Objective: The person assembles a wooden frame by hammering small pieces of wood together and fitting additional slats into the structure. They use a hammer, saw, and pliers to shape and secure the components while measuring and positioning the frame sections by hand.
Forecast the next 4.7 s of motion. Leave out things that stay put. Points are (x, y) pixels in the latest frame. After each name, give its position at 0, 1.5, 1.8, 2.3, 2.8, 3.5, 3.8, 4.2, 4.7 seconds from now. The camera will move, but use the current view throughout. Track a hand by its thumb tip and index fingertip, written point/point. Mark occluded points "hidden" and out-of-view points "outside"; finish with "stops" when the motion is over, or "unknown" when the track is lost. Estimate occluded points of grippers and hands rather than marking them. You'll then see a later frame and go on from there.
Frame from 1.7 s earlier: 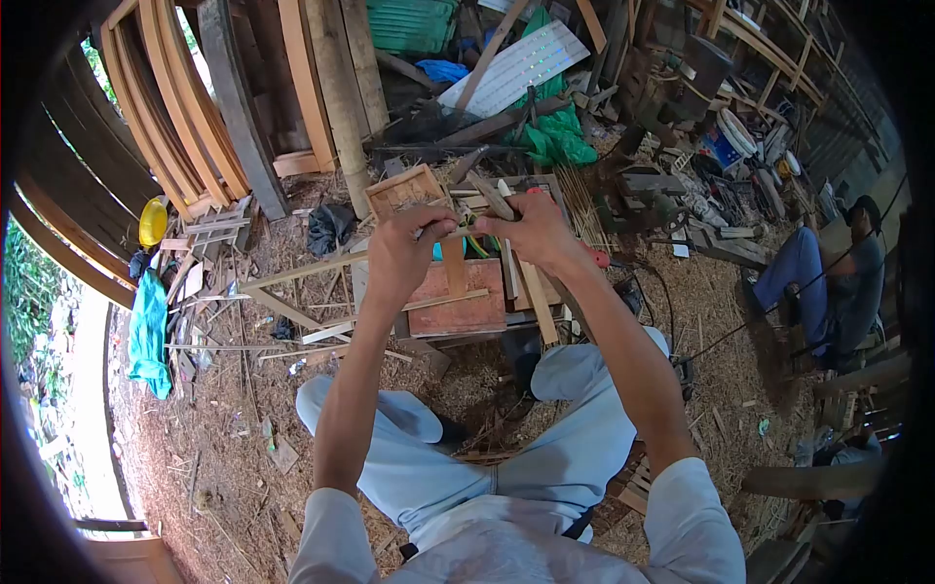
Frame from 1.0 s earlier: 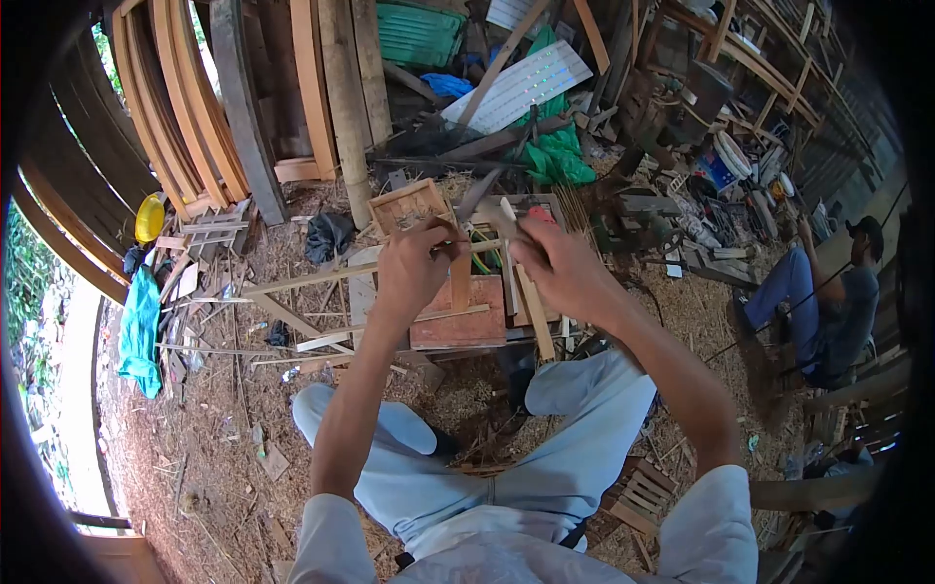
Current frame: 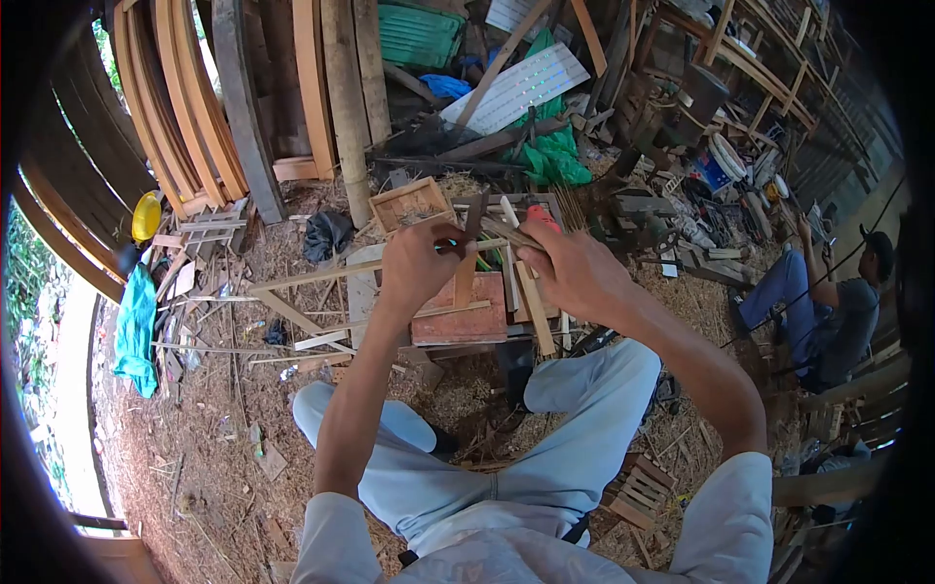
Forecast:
wooden-handled claw hammer: (505, 234) (508, 235) (509, 230) (505, 232) (506, 224) (512, 237) (511, 233) (525, 222) (511, 219)
rectangular wooden slat frame: (362, 291) (366, 289) (365, 289) (364, 291) (363, 292) (364, 285) (362, 289) (371, 281) (377, 278)
right hand: (529, 249)/(529, 235) (530, 253)/(527, 236) (531, 249)/(530, 231) (527, 257)/(526, 239) (528, 258)/(524, 233) (527, 257)/(529, 235) (530, 250)/(540, 247) (502, 225)/(510, 231) (489, 223)/(497, 224)

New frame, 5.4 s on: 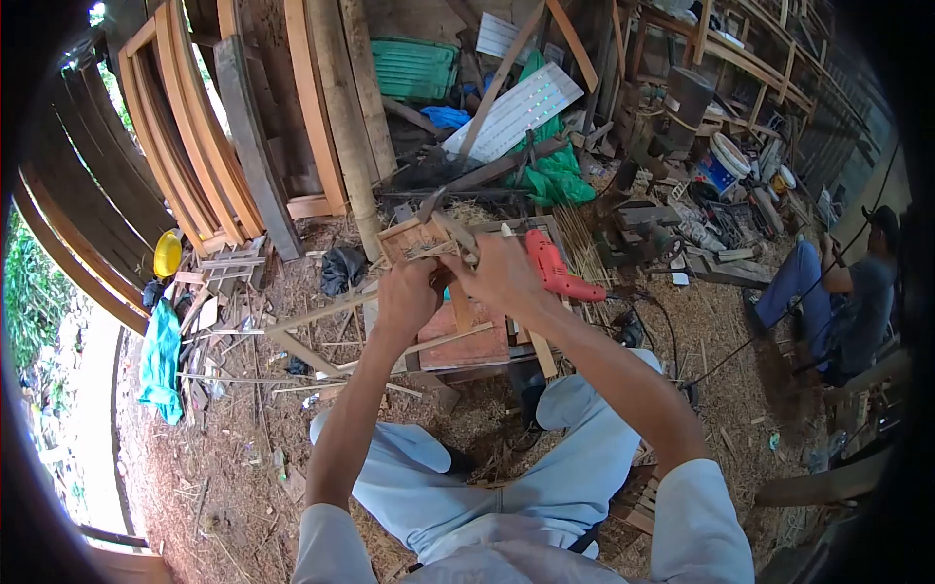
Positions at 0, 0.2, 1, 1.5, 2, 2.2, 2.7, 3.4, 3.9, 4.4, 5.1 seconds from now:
wooden-handled claw hammer: (463, 238) (452, 245) (465, 234) (491, 252) (485, 250) (485, 247) (485, 244) (480, 229) (481, 231) (479, 237) (478, 227)
rectangular wooden slat frame: (373, 317) (372, 327) (369, 328) (375, 338) (377, 339) (378, 339) (376, 339) (378, 337) stops
right hand: (455, 256)/(476, 255) (448, 258)/(468, 254) (462, 248)/(476, 239) (510, 267)/(516, 256) (511, 275)/(512, 265) (509, 272)/(508, 261) (507, 270)/(505, 258) (502, 260)/(498, 245) (506, 262)/(497, 241) (511, 271)/(508, 261) (506, 258)/(502, 249)

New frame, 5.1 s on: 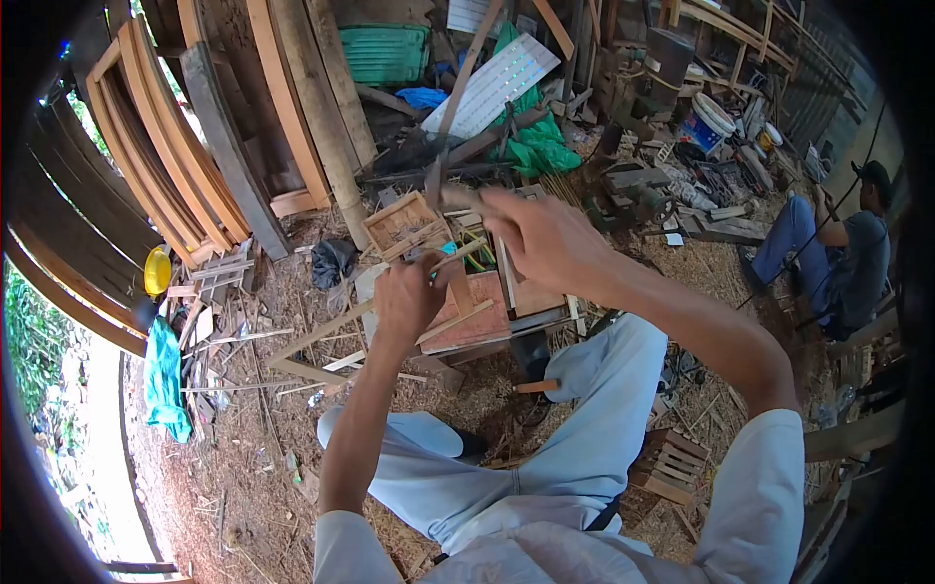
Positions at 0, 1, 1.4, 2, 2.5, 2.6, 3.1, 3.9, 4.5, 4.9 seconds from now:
wooden-handled claw hammer: (466, 199) (469, 199) (478, 244) (469, 204) (469, 206) (475, 251) (481, 251) (574, 270) (534, 240) (496, 208)
rectangular wooden slat frame: (377, 321) (378, 318) (376, 319) (378, 319) (375, 318) (375, 320) (376, 317) (401, 271) (418, 276) (388, 231)
left hand: (447, 260)/(436, 257) (448, 261)/(439, 255) (451, 263)/(438, 257) (450, 262)/(436, 258) (450, 263)/(437, 256) (454, 267)/(441, 261) (451, 263)/(436, 255) (370, 178)/(369, 175) (315, 185)/(327, 189) (329, 199)/(344, 195)
right hand: (498, 229)/(493, 219) (500, 239)/(489, 218) (503, 252)/(496, 240) (500, 239)/(489, 220) (496, 241)/(493, 227) (498, 254)/(494, 238) (500, 250)/(494, 234) (542, 231)/(548, 230) (509, 194)/(536, 187) (426, 249)/(472, 212)

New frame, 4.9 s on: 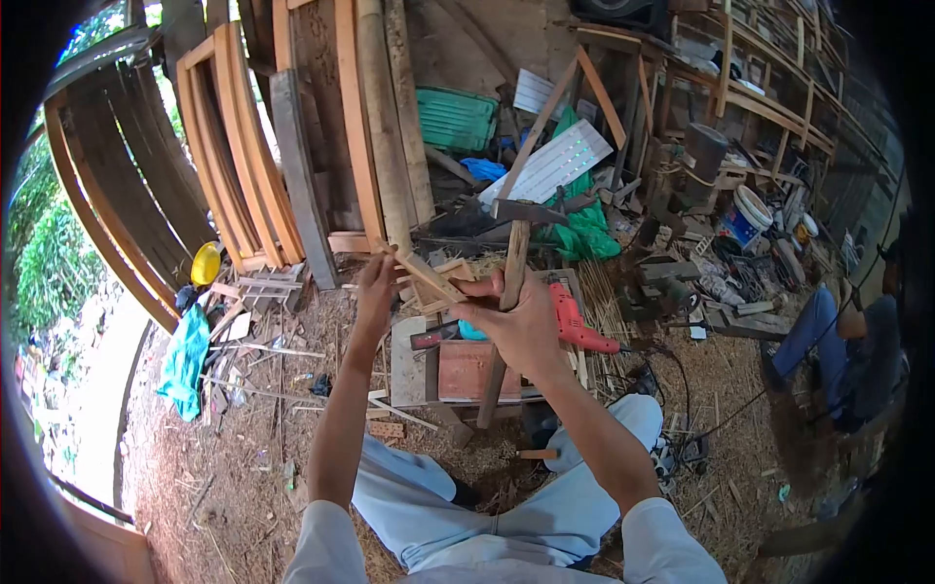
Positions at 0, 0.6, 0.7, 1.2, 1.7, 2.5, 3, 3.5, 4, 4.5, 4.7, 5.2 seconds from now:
wooden-handled claw hammer: (513, 285) (502, 283) (512, 280) (525, 294) (505, 315) (496, 318) (522, 312) (577, 311) (552, 277) (538, 294) (542, 290) (547, 302)
rectangular wooden slat frame: (431, 288) (447, 324) (447, 329) (443, 322) (448, 338) (441, 339) (455, 332) (495, 293) (468, 313) (447, 303) (451, 295) (441, 304)
left hand: (388, 251)/(401, 250) (383, 279)/(395, 281) (376, 284)/(389, 285) (357, 279)/(361, 282) (383, 260)/(391, 254) (375, 264)/(381, 253) (383, 271)/(391, 264) (438, 346)/(442, 330) (380, 299)/(375, 276) (367, 306)/(369, 310) (371, 298)/(375, 303) (377, 311)/(383, 313)
right hand: (456, 306)/(494, 285) (448, 292)/(479, 281) (461, 281)/(488, 272) (499, 253)/(518, 248) (464, 298)/(494, 292) (446, 310)/(480, 294) (507, 264)/(534, 266) (571, 269)/(574, 272) (528, 266)/(543, 265) (520, 273)/(527, 275) (534, 267)/(536, 263) (545, 267)/(545, 260)

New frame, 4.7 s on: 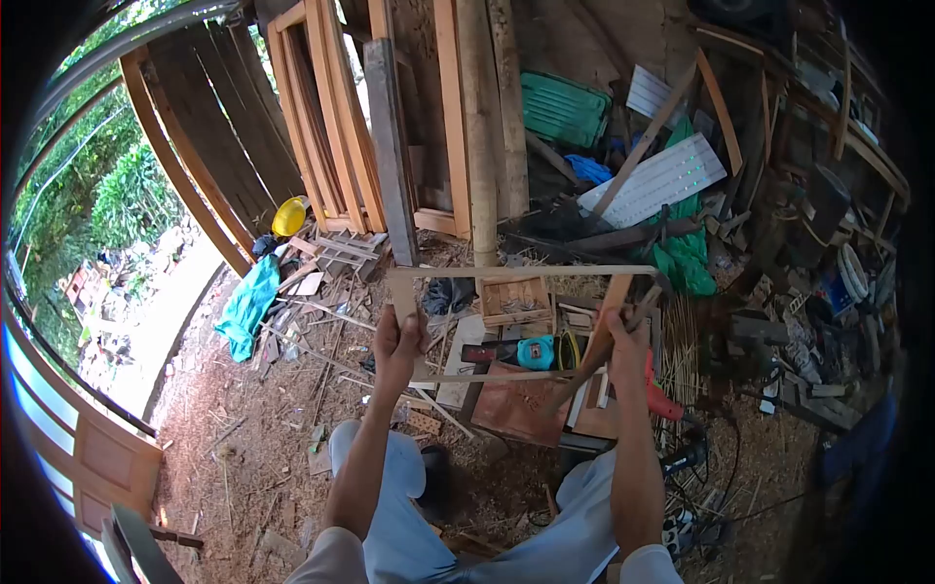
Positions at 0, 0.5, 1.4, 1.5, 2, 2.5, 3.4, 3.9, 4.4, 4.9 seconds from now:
wooden-handled claw hammer: (614, 339) (615, 354) (620, 361) (621, 361) (612, 361) (545, 387) (523, 288) (523, 281) (574, 299) (551, 314)
rectangular wooden slat frame: (504, 324) (491, 332) (497, 339) (497, 339) (488, 342) (445, 331) (391, 307) (412, 336) (423, 350) (431, 346)
left hand: (411, 310)/(416, 315) (408, 331)/(419, 330) (401, 298)/(416, 293) (405, 295)/(420, 296) (396, 300)/(413, 303) (352, 258)/(368, 264) (466, 292)/(475, 283) (500, 332)/(504, 320) (510, 338)/(515, 323) (511, 319)/(512, 307)
right hand: (612, 310)/(615, 304) (624, 314)/(626, 302) (624, 319)/(633, 313) (626, 319)/(636, 317) (608, 318)/(613, 314) (510, 379)/(527, 350) (531, 298)/(537, 294) (528, 291)/(534, 291) (543, 290)/(548, 291) (518, 305)/(523, 304)

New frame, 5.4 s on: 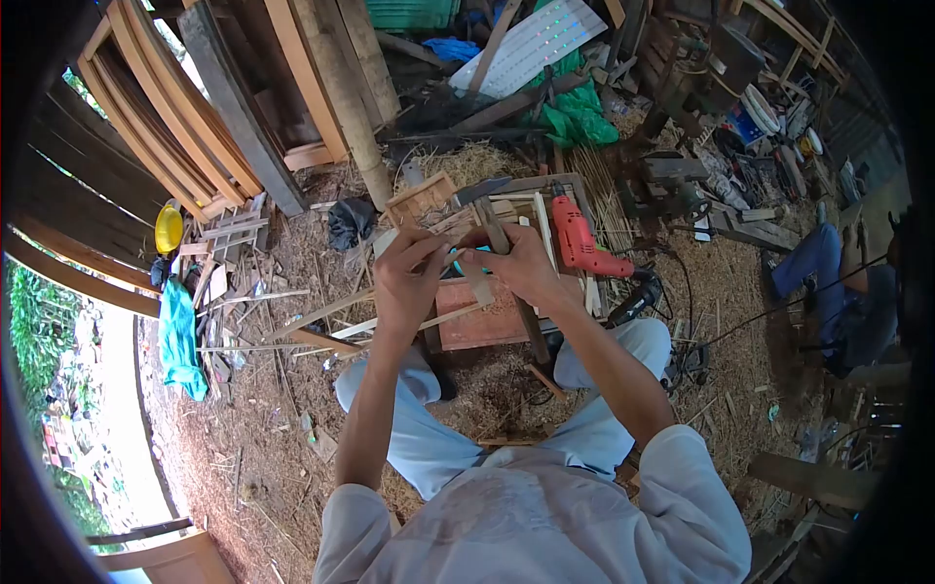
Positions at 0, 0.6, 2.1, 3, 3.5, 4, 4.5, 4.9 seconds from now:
wooden-handled claw hammer: (498, 241) (499, 239) (512, 251) (525, 236) (494, 256) stops
left hand: (442, 244)/(444, 232) (455, 241)/(454, 236) (456, 247)/(453, 241) (461, 254)/(458, 248) (461, 263)/(431, 258) stops
right hand: (466, 255)/(464, 238) (471, 250)/(466, 239) (479, 249)/(477, 242) (512, 237)/(515, 228) (512, 275)/(518, 250) stops

